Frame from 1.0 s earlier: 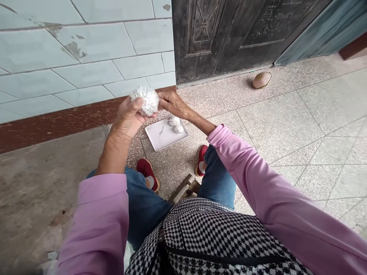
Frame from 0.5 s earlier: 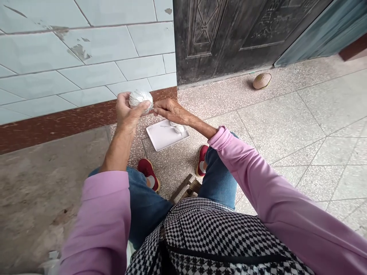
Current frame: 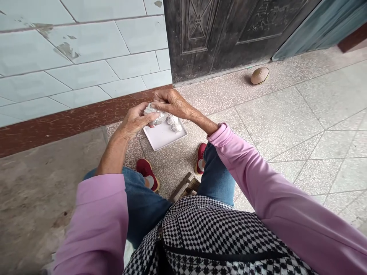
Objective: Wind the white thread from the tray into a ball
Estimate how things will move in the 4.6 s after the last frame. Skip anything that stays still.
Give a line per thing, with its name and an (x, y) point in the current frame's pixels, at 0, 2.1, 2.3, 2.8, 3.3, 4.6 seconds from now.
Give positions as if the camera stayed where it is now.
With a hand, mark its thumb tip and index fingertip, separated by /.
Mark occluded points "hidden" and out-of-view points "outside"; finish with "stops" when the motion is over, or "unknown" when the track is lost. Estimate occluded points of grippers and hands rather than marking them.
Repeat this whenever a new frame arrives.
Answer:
large white thread ball: (154, 114) (107, 96) (134, 95) (129, 95) (150, 106) hidden
left hand: (160, 115)/(155, 110) (102, 92)/(97, 91) (126, 89)/(126, 91) (139, 89)/(121, 91) (155, 106)/(152, 101) unknown

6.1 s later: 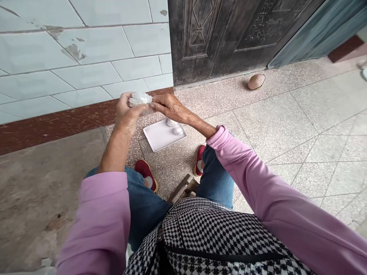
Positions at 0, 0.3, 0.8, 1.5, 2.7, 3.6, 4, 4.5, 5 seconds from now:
large white thread ball: (141, 102) (158, 114) (151, 102) (143, 105) (139, 100) (154, 106) (143, 98) (145, 102) (161, 116)
left hand: (151, 102)/(136, 97) (160, 118)/(157, 105) (147, 104)/(146, 95) (154, 111)/(137, 98) (146, 100)/(124, 95) (152, 111)/(148, 96) (143, 101)/(133, 92) (158, 107)/(135, 98) (162, 120)/(157, 108)
right hand: (150, 105)/(156, 112) (153, 99)/(164, 104) (146, 88)/(160, 98) (142, 105)/(154, 112) (145, 108)/(154, 114) unknown

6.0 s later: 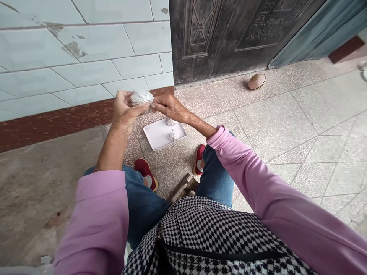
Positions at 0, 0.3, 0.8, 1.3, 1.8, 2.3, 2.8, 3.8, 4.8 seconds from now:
large white thread ball: (142, 100) (158, 115) (148, 102) (136, 98) (158, 115) (158, 109) (138, 99) (149, 104) (159, 113)
left hand: (154, 105)/(131, 96) (163, 119)/(152, 107) (149, 100)/(147, 96) (145, 97)/(126, 93) (163, 123)/(156, 108) (159, 115)/(156, 98) (142, 100)/(126, 93) (148, 106)/(149, 97) (158, 107)/(156, 100)
right hand: (147, 107)/(155, 112) (146, 99)/(163, 106) (142, 90)/(161, 100) (147, 106)/(153, 113) (146, 100)/(162, 106) (139, 95)/(159, 99) (150, 108)/(154, 116) (148, 97)/(157, 104) (143, 90)/(163, 98)

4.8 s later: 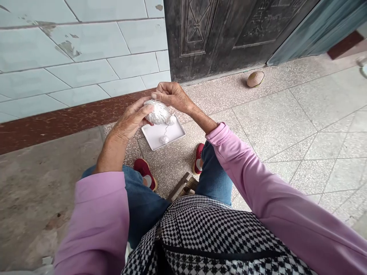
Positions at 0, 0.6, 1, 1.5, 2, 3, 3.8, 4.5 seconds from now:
large white thread ball: (157, 112) (136, 93) (144, 94) (136, 97) (128, 99) (135, 96) (152, 110) (138, 97)
left hand: (155, 106)/(154, 100) (132, 93)/(130, 89) (135, 91)/(143, 92) (135, 96)/(129, 93) (138, 103)/(120, 91) (138, 96)/(129, 95) (153, 110)/(151, 105) (136, 94)/(131, 93)
right hand: (140, 89)/(161, 97) (145, 96)/(148, 102) (143, 102)/(143, 97) (146, 99)/(144, 100) (147, 104)/(152, 113) (144, 110)/(153, 115) (141, 85)/(158, 98) (143, 100)/(153, 108)

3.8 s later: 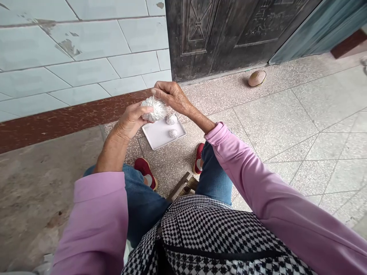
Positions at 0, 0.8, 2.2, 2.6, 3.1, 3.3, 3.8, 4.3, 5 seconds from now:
large white thread ball: (153, 109) (139, 96) (140, 96) (134, 98) (158, 111) (156, 108) (136, 97) (137, 100) (154, 107)
left hand: (154, 109)/(152, 105) (137, 93)/(132, 92) (135, 95)/(134, 91) (139, 95)/(126, 98) (159, 111)/(156, 104) (155, 110)/(153, 101) (136, 99)/(125, 91) (148, 103)/(128, 92) (151, 111)/(152, 96)
right hand: (142, 84)/(159, 98) (144, 100)/(154, 107) (144, 95)/(155, 104) (141, 107)/(151, 114) (150, 84)/(161, 97) (153, 82)/(166, 94) (145, 105)/(154, 112) (145, 98)/(155, 107) unknown

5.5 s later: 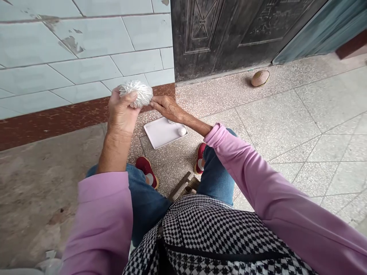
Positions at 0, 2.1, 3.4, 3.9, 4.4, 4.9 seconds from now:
large white thread ball: (136, 94) (142, 100) (158, 111) (141, 96) (142, 100) (142, 104)
left hand: (139, 95)/(124, 89) (153, 102)/(139, 94) (161, 103)/(158, 104) (137, 90)/(142, 95) (134, 92)/(134, 93) (151, 100)/(135, 97)
right hand: (145, 104)/(155, 110) (147, 96)/(156, 107) (148, 89)/(162, 98) (148, 102)/(153, 109) (152, 107)/(156, 115) (148, 99)/(154, 108)

